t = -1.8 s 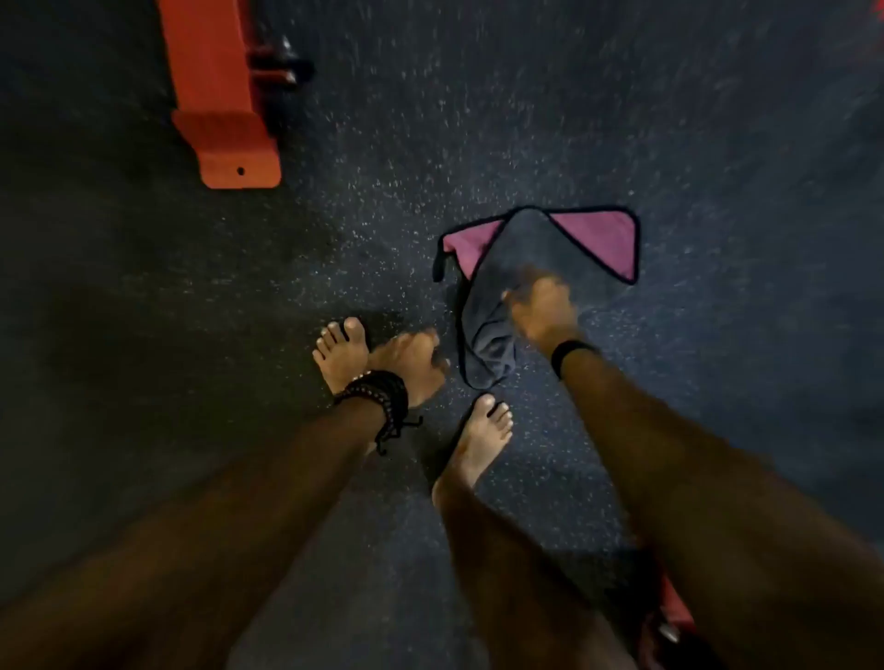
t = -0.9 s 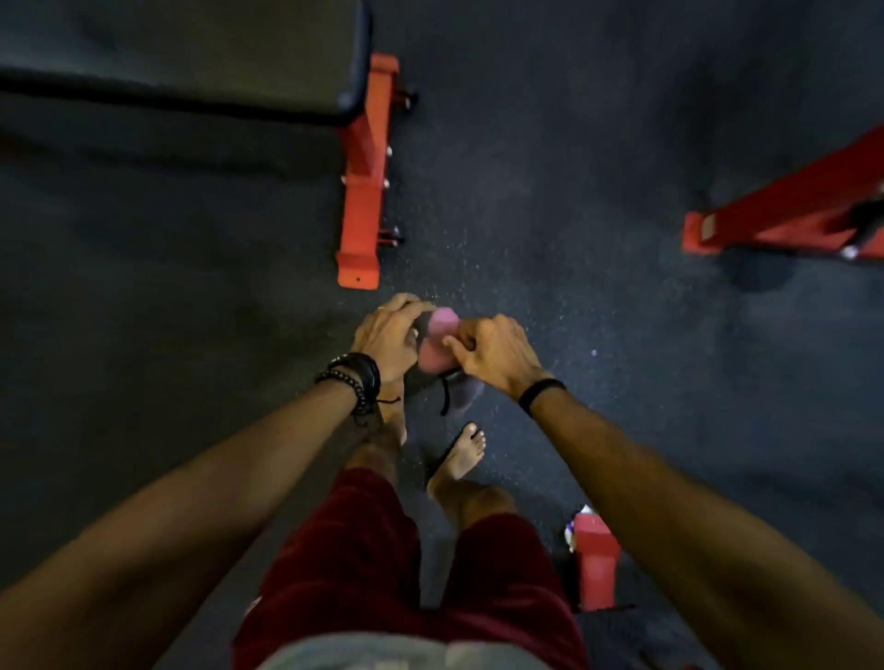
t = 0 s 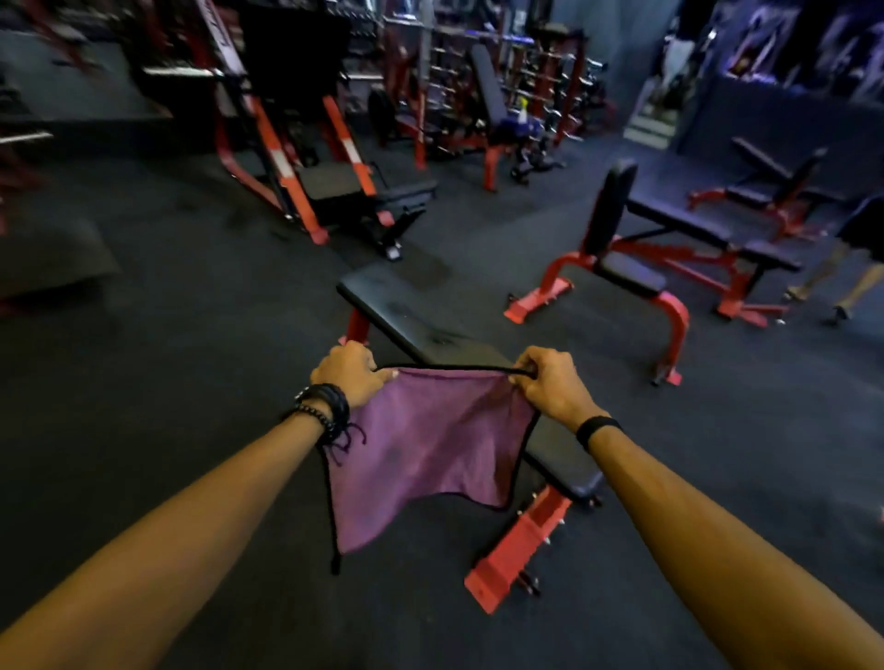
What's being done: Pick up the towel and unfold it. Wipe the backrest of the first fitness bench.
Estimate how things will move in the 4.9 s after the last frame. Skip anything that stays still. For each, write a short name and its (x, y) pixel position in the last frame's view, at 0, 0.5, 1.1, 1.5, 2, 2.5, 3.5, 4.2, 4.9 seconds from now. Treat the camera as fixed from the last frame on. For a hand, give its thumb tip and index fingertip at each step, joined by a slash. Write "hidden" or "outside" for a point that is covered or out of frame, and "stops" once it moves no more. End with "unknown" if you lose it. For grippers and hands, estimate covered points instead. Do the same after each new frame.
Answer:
gray and pink towel: (428, 435) (326, 401) (356, 386) (409, 407) (478, 403) (498, 373) (534, 361) (562, 429) (562, 429)
left hand: (399, 369)/(371, 383) (306, 313)/(301, 334) (326, 311)/(326, 328) (351, 337)/(355, 343) (458, 367)/(449, 360) (511, 320)/(491, 307) (535, 324)/(521, 317) (609, 413)/(590, 413) (650, 439)/(639, 448)
right hand: (517, 381)/(520, 377) (359, 352)/(348, 333) (379, 357)/(384, 359) (454, 342)/(440, 341) (542, 371)/(534, 358) (563, 322)/(560, 309) (582, 313)/(575, 312) (613, 373)/(602, 373) (628, 389)/(613, 390)

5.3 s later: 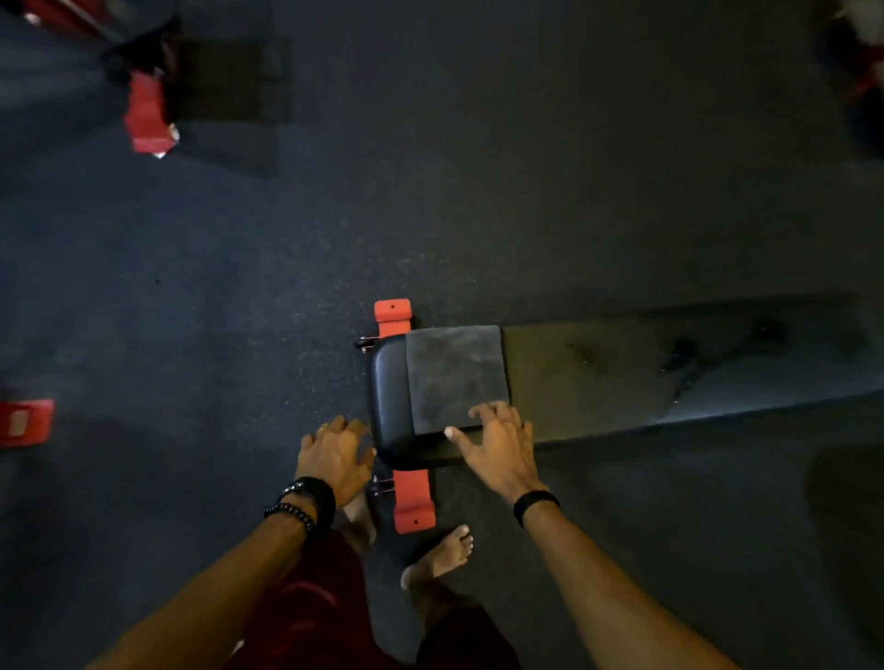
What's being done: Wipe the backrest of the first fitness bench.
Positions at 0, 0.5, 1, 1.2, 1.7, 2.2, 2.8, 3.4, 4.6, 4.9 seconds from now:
gray and pink towel: (457, 376) (457, 369) (467, 358) (510, 413) (480, 349) (468, 392) (466, 386) (386, 405) (379, 381) (380, 363)
left hand: (373, 447)/(364, 426) (388, 371)/(380, 370) (390, 366)/(367, 358) (392, 364)/(368, 355) (392, 366)/(375, 360) (390, 368)/(378, 362) (333, 421)/(318, 415) (319, 446)/(313, 443) (322, 429)/(315, 426) (329, 411)/(320, 408)
right hand: (449, 428)/(470, 413) (417, 358)/(443, 347) (443, 340)/(457, 336) (476, 395)/(488, 387) (457, 321)/(472, 323) (435, 385)/(445, 378) (427, 380)/(443, 375) (356, 419)/(358, 401) (349, 404)/(358, 390) (354, 370)/(362, 359)

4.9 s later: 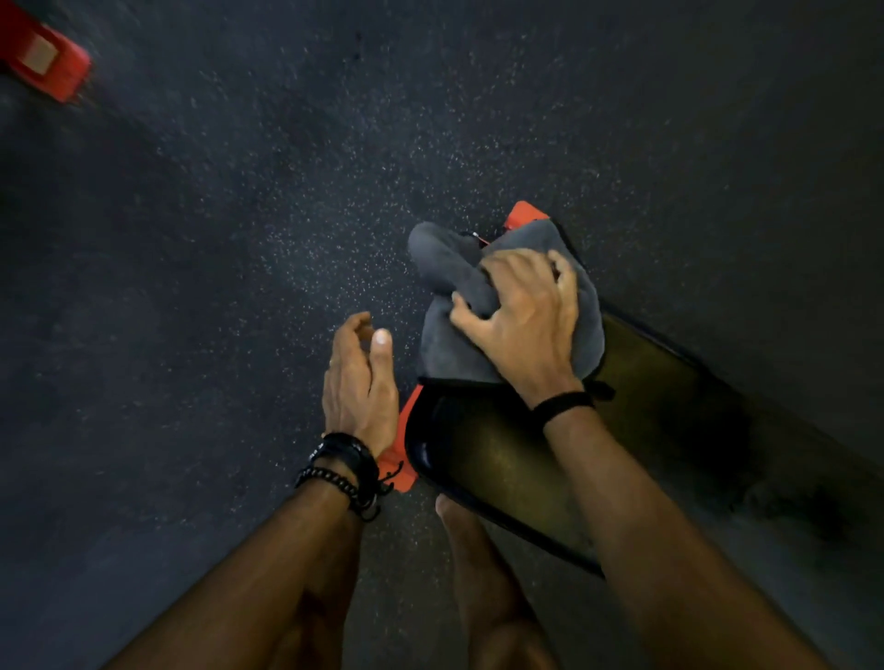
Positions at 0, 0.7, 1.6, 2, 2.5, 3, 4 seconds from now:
gray and pink towel: (506, 304) (706, 372) (811, 451) (781, 466) (690, 470) (603, 554) (669, 570)
left hand: (378, 329)/(369, 308) (502, 302)/(480, 277) (605, 287)/(573, 309) (604, 287)/(569, 304) (610, 291)/(566, 300) (627, 299)/(583, 283) (745, 375)/(679, 355)
right hand: (462, 289)/(484, 279) (673, 320)/(688, 329) (793, 403)/(809, 415) (770, 421)/(788, 439) (676, 426)/(706, 442) (616, 535)/(627, 562) (677, 543)/(683, 567)

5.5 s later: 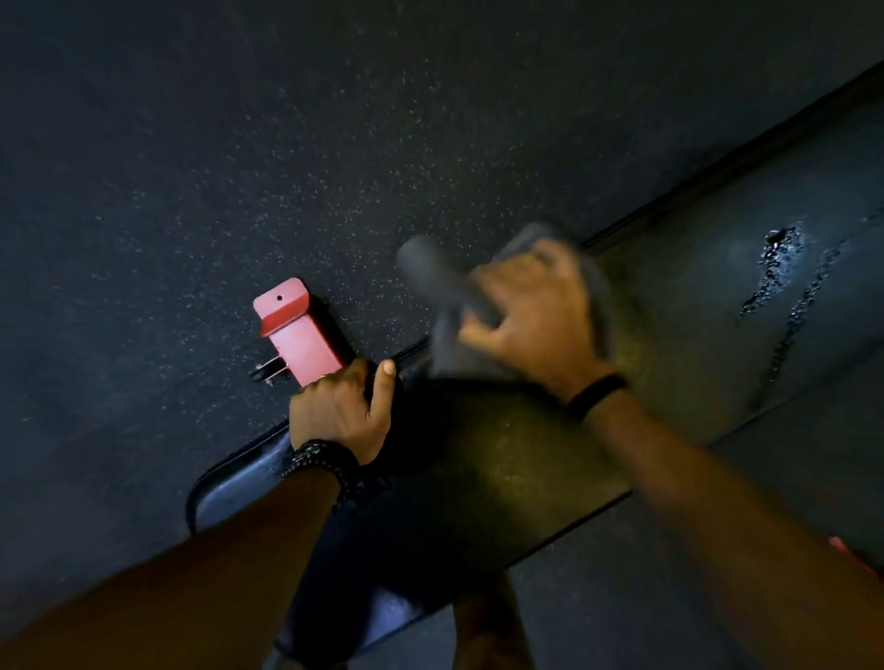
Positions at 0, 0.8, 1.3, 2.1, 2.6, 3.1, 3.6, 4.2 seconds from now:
gray and pink towel: (508, 307) (469, 380) (557, 463) (764, 390) (774, 381) (726, 292) (688, 301) (726, 339)
left hand: (384, 363)/(366, 396) (378, 368)/(361, 389) (391, 364)/(369, 369) (580, 257)/(530, 271) (575, 257)/(528, 275) (584, 261)/(529, 279) (580, 255)/(526, 278) (575, 261)/(526, 288)
right hand: (466, 306)/(481, 290) (412, 420)/(423, 384) (510, 500)/(526, 454) (789, 374)/(834, 374) (804, 363)/(841, 375) (684, 266)/(750, 234) (633, 295)/(689, 238) (687, 316)/(721, 279)

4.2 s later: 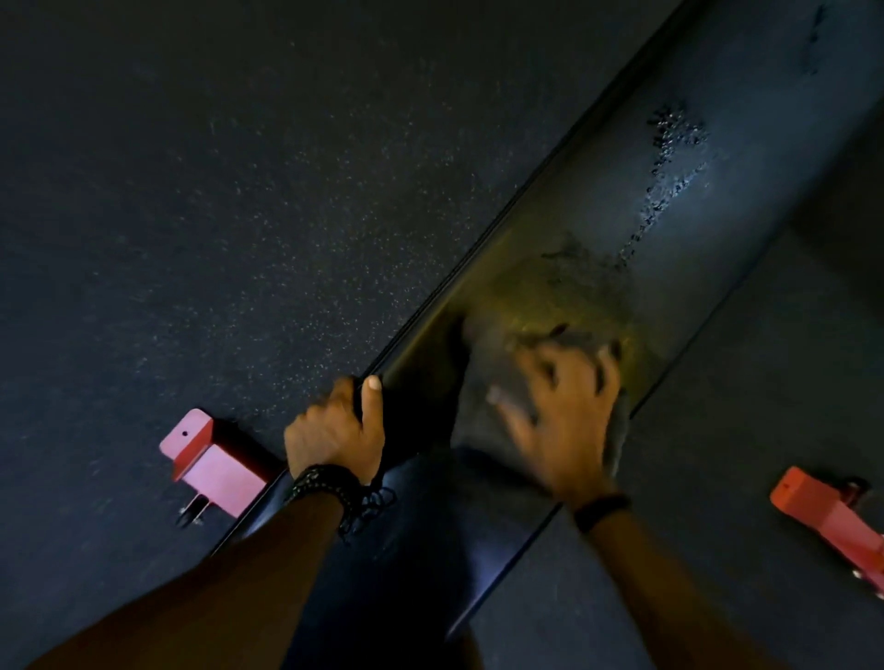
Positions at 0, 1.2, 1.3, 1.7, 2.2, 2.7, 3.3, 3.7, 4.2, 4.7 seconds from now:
gray and pink towel: (536, 401) (466, 296) (453, 338) (493, 412) (528, 436) (558, 460) (602, 409) (687, 300) (644, 221) (599, 171)
left hand: (370, 379)/(353, 401) (370, 381)/(352, 391) (368, 380)/(350, 401) (370, 379)/(352, 392) (375, 380)/(354, 401) (375, 380)/(348, 390) (420, 322)/(397, 305) (522, 210)/(476, 259) (518, 209)/(473, 256) (510, 217)/(470, 261)
right hand: (498, 388)/(515, 345) (410, 316)/(430, 294) (421, 368)/(417, 335) (451, 452)/(455, 416) (499, 456)/(518, 419) (507, 448)/(528, 418) (593, 399)/(631, 384) (672, 290)/(728, 282) (588, 211)/(628, 161) (556, 168)/(579, 126)

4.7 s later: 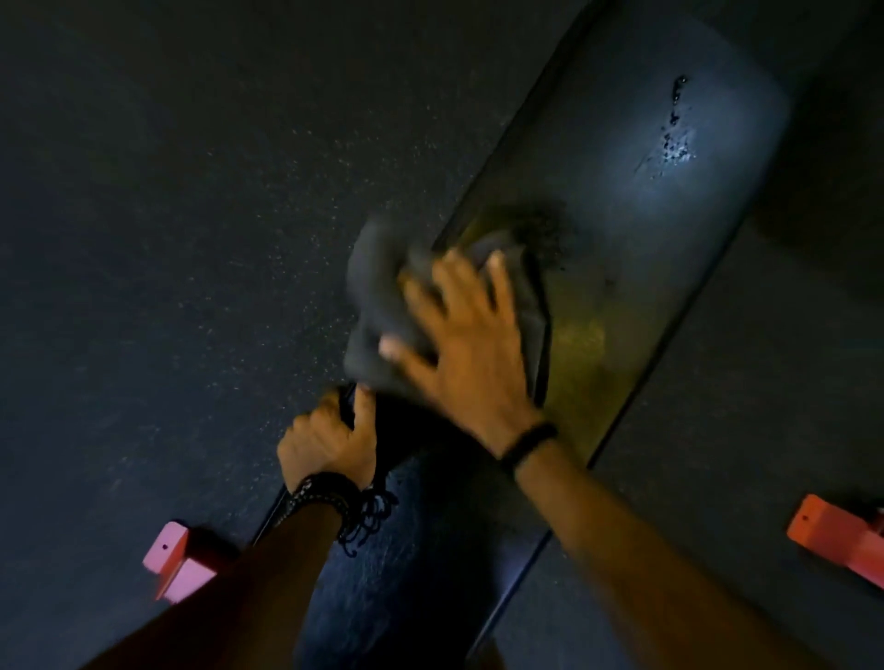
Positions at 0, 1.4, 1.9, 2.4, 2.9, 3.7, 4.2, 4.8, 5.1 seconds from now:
gray and pink towel: (445, 321) (447, 338) (548, 371) (619, 391) (599, 419) (595, 161) (613, 158) (670, 261) (749, 124)
left hand: (361, 380)/(347, 410) (366, 383)/(348, 402) (366, 381)/(346, 406) (363, 382)/(336, 382) (479, 198)/(447, 218) (474, 202)/(448, 231) (487, 198)/(448, 228) stops
right hand: (393, 332)/(417, 276) (435, 364)/(435, 309) (534, 397)/(566, 357) (603, 387)/(685, 351) (557, 395)/(649, 364) (559, 154)/(589, 112) (550, 145)/(593, 118) (667, 236)/(698, 236) (769, 95)/(805, 94)

